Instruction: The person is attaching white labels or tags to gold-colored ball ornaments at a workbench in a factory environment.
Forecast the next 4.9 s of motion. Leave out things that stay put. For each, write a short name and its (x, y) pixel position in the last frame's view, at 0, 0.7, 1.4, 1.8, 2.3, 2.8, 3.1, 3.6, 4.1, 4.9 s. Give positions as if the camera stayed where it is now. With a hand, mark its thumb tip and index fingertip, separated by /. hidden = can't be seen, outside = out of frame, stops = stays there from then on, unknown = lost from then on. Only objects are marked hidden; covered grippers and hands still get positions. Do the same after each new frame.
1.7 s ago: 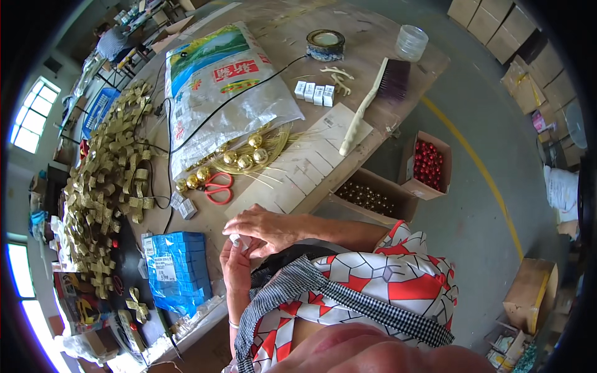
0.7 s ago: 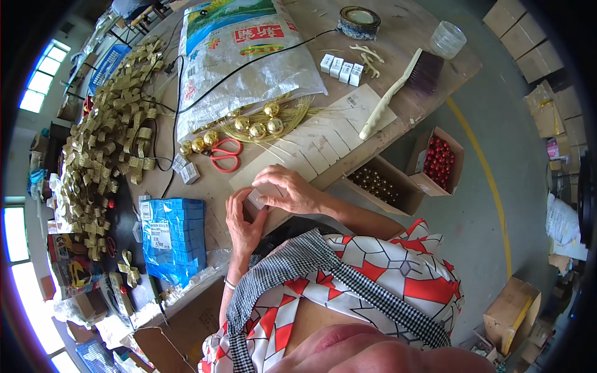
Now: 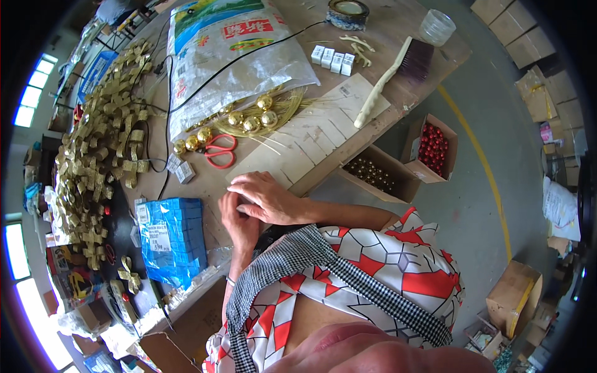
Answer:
stack of white labels: (253, 188) (251, 186) (249, 179) (251, 175) (258, 176) stops
small block of white labels: hidden hidden hidden hidden hidden hidden hidden (169, 252) (176, 241) (176, 251)
left hand: (252, 201)/(239, 188) (261, 195)/(243, 177) (252, 239)/(235, 223) (185, 276)/(177, 275) (183, 272)/(175, 271) (198, 261)/(180, 247) (198, 249)/(181, 240) (202, 232)/(189, 235) (181, 252)/(170, 244) (167, 267)/(165, 250)
right hand: (242, 209)/(231, 188) (254, 191)/(245, 172) (255, 185)/(245, 161) (258, 178)/(243, 159) (261, 178)/(248, 162) (262, 179)/(246, 164) (260, 177)/(246, 159) (261, 178)/(248, 161) (261, 177)/(248, 157) (260, 178)/(248, 156)

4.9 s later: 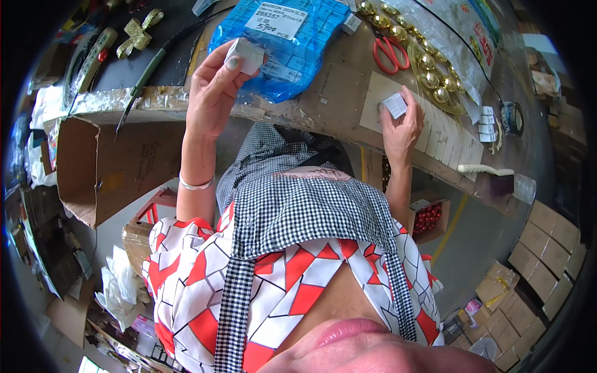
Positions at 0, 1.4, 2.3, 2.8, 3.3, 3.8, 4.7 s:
stack of white labels: (395, 105) (418, 118) stops
blue plastic bag of labels: (280, 42) (279, 37) (276, 35) (278, 35) (283, 35) (281, 34) (293, 38)
small block of white labels: (245, 57) hidden hidden hidden hidden hidden (312, 77)
left hand: (229, 59)/(245, 42) (260, 70)/(246, 63) (252, 69)/(241, 57) (251, 69)/(240, 59) (257, 72)/(243, 64) (264, 73)/(250, 62) (213, 46)/(212, 32)
right hand: (382, 106)/(402, 88) (469, 121)/(493, 121) (479, 124)/(499, 119) (476, 114)/(494, 108) (477, 104)/(490, 99) (487, 107)/(500, 103) (419, 102)/(422, 90)

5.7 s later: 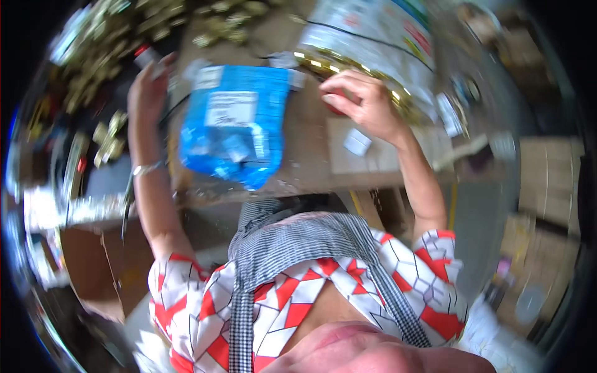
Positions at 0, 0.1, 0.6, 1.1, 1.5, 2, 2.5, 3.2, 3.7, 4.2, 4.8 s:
loose bundle of white labels: (149, 62) (152, 59) (163, 61) (161, 50) (154, 56) (152, 60) (148, 62) (147, 64) (145, 66) (150, 74) (139, 87)
single white label: hidden hidden hidden hidden hidden hidden hidden hidden hidden (191, 51) (206, 29)
left hand: (148, 66)/(165, 60) (156, 60)/(174, 54) (180, 57)/(182, 52) (172, 56)/(179, 43) (169, 55)/(176, 45) (171, 55)/(176, 44) (170, 54)/(177, 44) (175, 54)/(180, 46) (175, 56)/(179, 46) (177, 61)/(182, 45) (151, 68)/(156, 58)
right hand: (329, 97)/(326, 88) (294, 80)/(291, 73) (183, 63)/(180, 49) (183, 52)/(184, 42) (179, 51)/(182, 44) (183, 51)/(181, 46) (181, 53)/(181, 47) (185, 52)/(185, 47) (186, 54)/(182, 43) (189, 42)/(192, 43) (212, 19)/(205, 19)

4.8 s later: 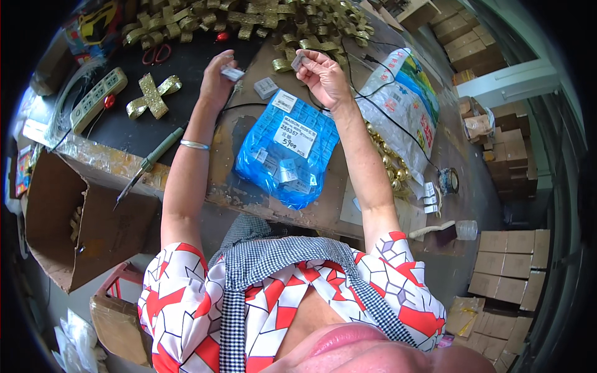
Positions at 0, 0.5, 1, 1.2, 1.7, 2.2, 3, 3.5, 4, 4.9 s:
single white label: (298, 62) (388, 91) (432, 188) (428, 191) (421, 196) (399, 193) (393, 212) (396, 203) (400, 203) hidden
narrow stack of white barcode labels: (430, 209) (430, 209) (430, 209) (430, 209) (424, 202) (411, 191) (392, 209) stops
left hand: (229, 59)/(235, 52) (220, 72)/(218, 57) (208, 59)/(188, 44) (207, 48)/(184, 34) (364, 78)/(370, 52) (403, 176)/(400, 167) (383, 204)/(385, 203) stops
right hand: (308, 57)/(302, 53) (392, 84)/(387, 85) (438, 188)/(437, 181) (435, 206)/(434, 202) (416, 195)/(421, 196) (393, 190)/(405, 178) (397, 207)/(399, 196) (401, 200)/(403, 191) (398, 202)/(403, 198) (392, 199)/(393, 197)

